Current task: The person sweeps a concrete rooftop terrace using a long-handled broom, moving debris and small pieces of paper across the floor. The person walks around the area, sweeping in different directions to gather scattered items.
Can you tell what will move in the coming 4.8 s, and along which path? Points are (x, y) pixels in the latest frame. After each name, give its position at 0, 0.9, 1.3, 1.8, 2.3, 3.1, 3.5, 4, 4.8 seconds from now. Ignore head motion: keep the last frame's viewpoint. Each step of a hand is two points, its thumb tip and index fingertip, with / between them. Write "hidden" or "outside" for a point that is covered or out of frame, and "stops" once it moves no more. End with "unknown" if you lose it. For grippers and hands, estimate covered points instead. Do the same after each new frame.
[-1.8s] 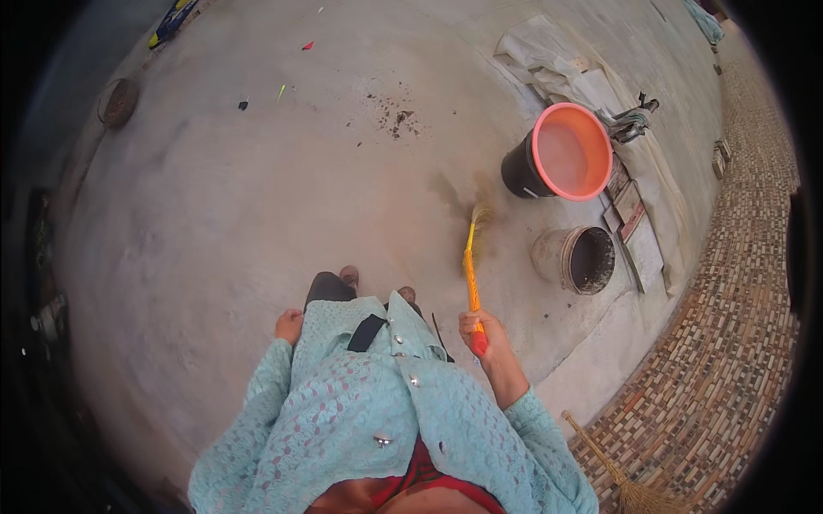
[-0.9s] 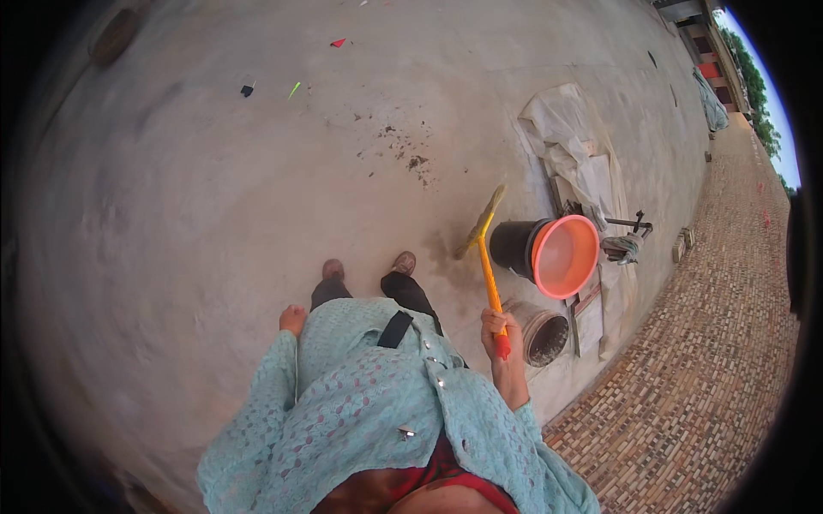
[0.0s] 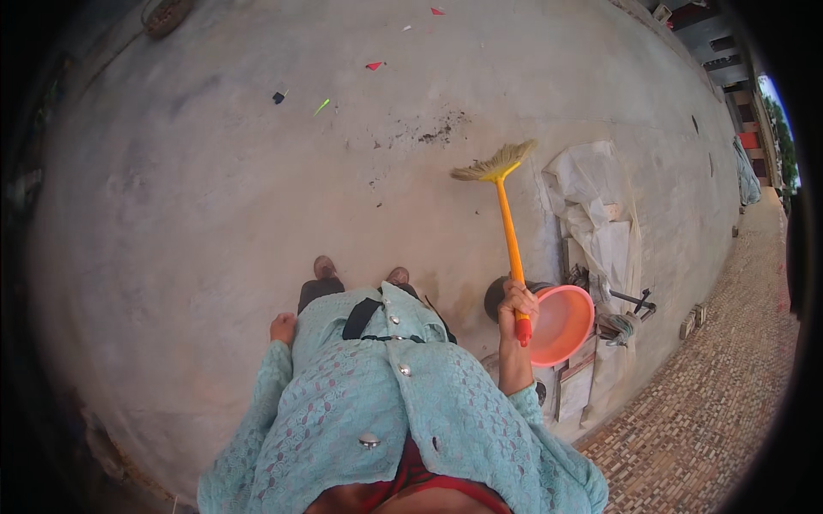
broom with orange handle: (507, 221) (481, 197) (383, 235) (437, 177) (468, 156) (316, 256) (406, 194) (387, 160) (424, 96)
left hand: (294, 317)/(293, 317) (285, 313)/(285, 313) (293, 308)/(292, 308) (289, 337)/(290, 337) (299, 323)/(298, 322) (311, 355)/(310, 355) (304, 340)/(304, 340) (308, 343)/(306, 342) (306, 319)/(308, 322)
right hand: (529, 291)/(527, 287) (493, 265)/(490, 257) (484, 303)/(463, 290) (498, 195)/(489, 197) (514, 238)/(508, 210) (412, 285)/(397, 282) (476, 234)/(467, 230) (460, 254)/(446, 236) (457, 141)/(454, 129)

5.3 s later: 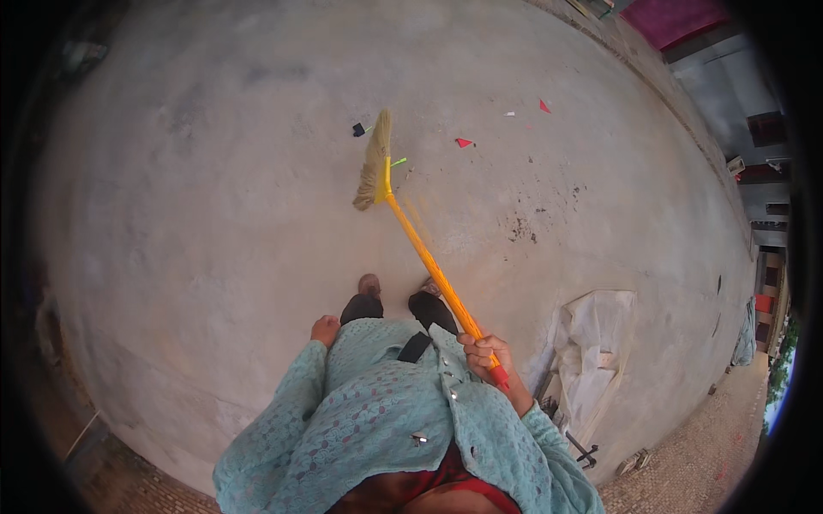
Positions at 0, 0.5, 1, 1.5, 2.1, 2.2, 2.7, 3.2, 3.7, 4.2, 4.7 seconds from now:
broom with orange handle: (411, 234) (457, 213) (560, 183) (412, 196) (500, 148) (496, 130) (357, 115) (468, 134) (496, 125) (434, 176) (540, 121)
left hand: (336, 322)/(334, 320) (334, 338)/(332, 337) (341, 328)/(337, 328) (336, 308)/(334, 309) (319, 304)/(320, 305) (322, 308)/(323, 310) (319, 292)/(317, 291) (331, 313)/(330, 311) (337, 293)/(336, 293) (322, 290)/(322, 291) (332, 283)/(331, 285)
right hand: (482, 345)/(467, 317) (518, 254)/(511, 254) (578, 262)/(573, 248) (495, 264)/(484, 258) (519, 205)/(518, 188) (517, 198)/(519, 178) (435, 158)/(426, 156) (529, 169)/(523, 167) (559, 218)/(548, 212) (502, 230)/(487, 216) (555, 201)/(551, 184)

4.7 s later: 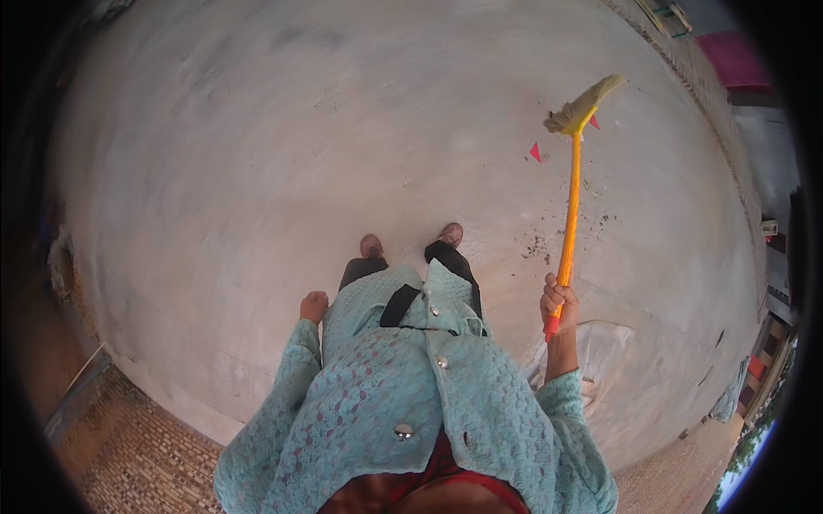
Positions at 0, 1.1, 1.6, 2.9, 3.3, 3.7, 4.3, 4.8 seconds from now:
broom with orange handle: (575, 186) (584, 177) (374, 72) outside (361, 42) outside (401, 1) outside
left hand: (325, 296)/(325, 295) (320, 283)/(319, 280) (307, 259)/(309, 257) outside/(377, 3) (394, 75)/(390, 78) (463, 28)/(453, 36) (416, 44)/(412, 46) outside
right hand: (558, 289)/(563, 263) (587, 288)/(590, 252) (463, 172)/(446, 149) outside (510, 81)/(503, 84) (537, 92)/(529, 91) (574, 146)/(568, 146) (548, 9)/(540, 12)

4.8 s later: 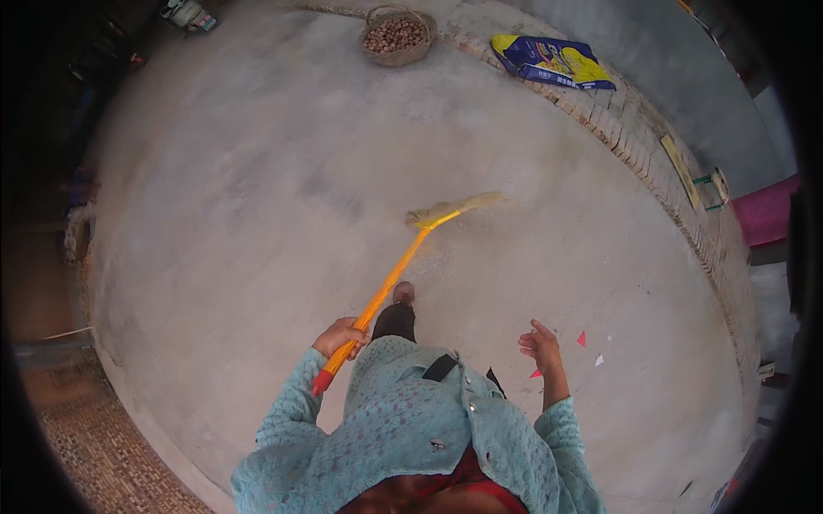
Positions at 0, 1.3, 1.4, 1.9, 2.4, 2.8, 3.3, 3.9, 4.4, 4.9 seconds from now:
broom with orange handle: (400, 267) (547, 235) (549, 226) (503, 166) (568, 236) (572, 270) (564, 300) (607, 262) (583, 267) (653, 295)
left hand: (369, 338)/(367, 331) (533, 263)/(527, 266) (535, 256)/(529, 259) (451, 228)/(449, 242) (395, 274)/(393, 279) (378, 278)/(377, 282) (383, 257)/(382, 261) (405, 224)/(395, 228) (578, 265)/(585, 255) (358, 312)/(355, 310)
right hand: (535, 331)/(533, 321) (535, 254)/(517, 255) (527, 246)/(520, 245) (503, 207)/(504, 203) (578, 282)/(576, 277) (563, 345)/(567, 325) (559, 352)/(563, 345) (584, 329)/(594, 311) (601, 326)/(597, 317) (637, 319)/(641, 319)

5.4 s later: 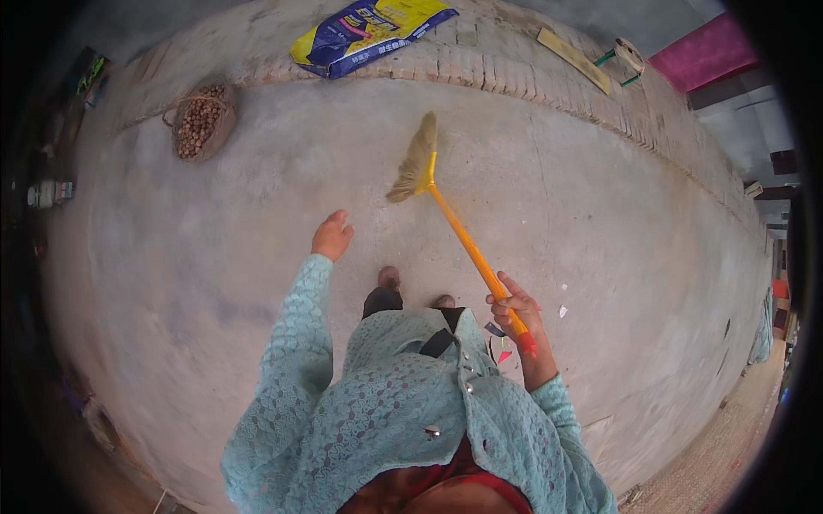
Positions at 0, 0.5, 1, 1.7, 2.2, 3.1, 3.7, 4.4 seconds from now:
broom with orange handle: (454, 222) (540, 226) (621, 207) (495, 94) (591, 124) (618, 134) (619, 149) (663, 180)
left hand: (350, 228)/(345, 214) (360, 281)/(353, 269) (380, 242)/(372, 238) (420, 150)/(416, 147) (410, 174)/(405, 179) (435, 156)/(430, 157) (479, 136)/(471, 136) (486, 120)/(482, 123)
right hand: (504, 302)/(502, 274) (577, 279)/(573, 270) (622, 262)/(621, 249) (529, 125)/(516, 121) (616, 163)/(608, 159) (631, 167)/(626, 163) (634, 209)/(624, 200) (668, 207)/(665, 211)

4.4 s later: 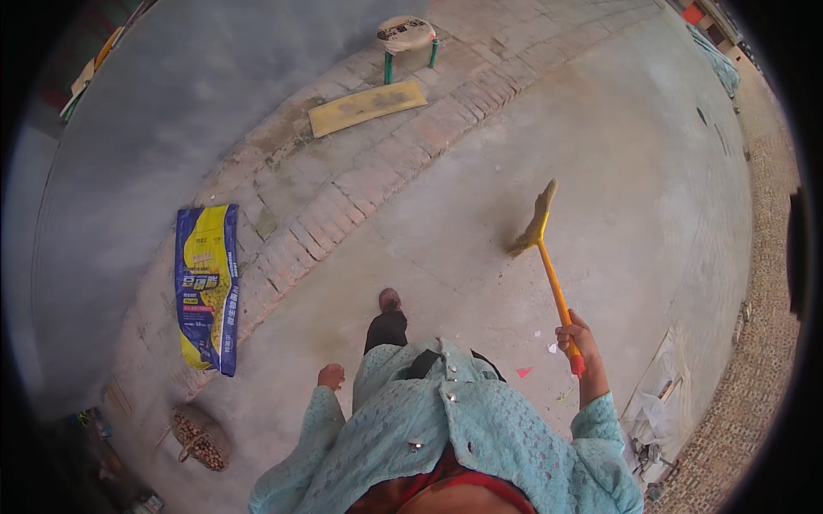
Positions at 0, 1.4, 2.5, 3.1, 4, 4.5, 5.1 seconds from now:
broom with orange handle: (548, 267) (550, 172) (539, 67) (540, 86) (573, 135) (578, 95) (603, 125)
left hand: (342, 370)/(343, 369) (377, 262)/(373, 258) (393, 188)/(391, 190) (397, 187)/(393, 192) (464, 126)/(460, 123) (491, 115)/(488, 114) (547, 88)/(542, 97)
right hand: (564, 331)/(568, 308) (576, 226)/(568, 213) (558, 110)/(557, 105) (557, 116)/(555, 115) (590, 173)/(586, 173) (584, 123)/(583, 125) (577, 120)/(589, 141)

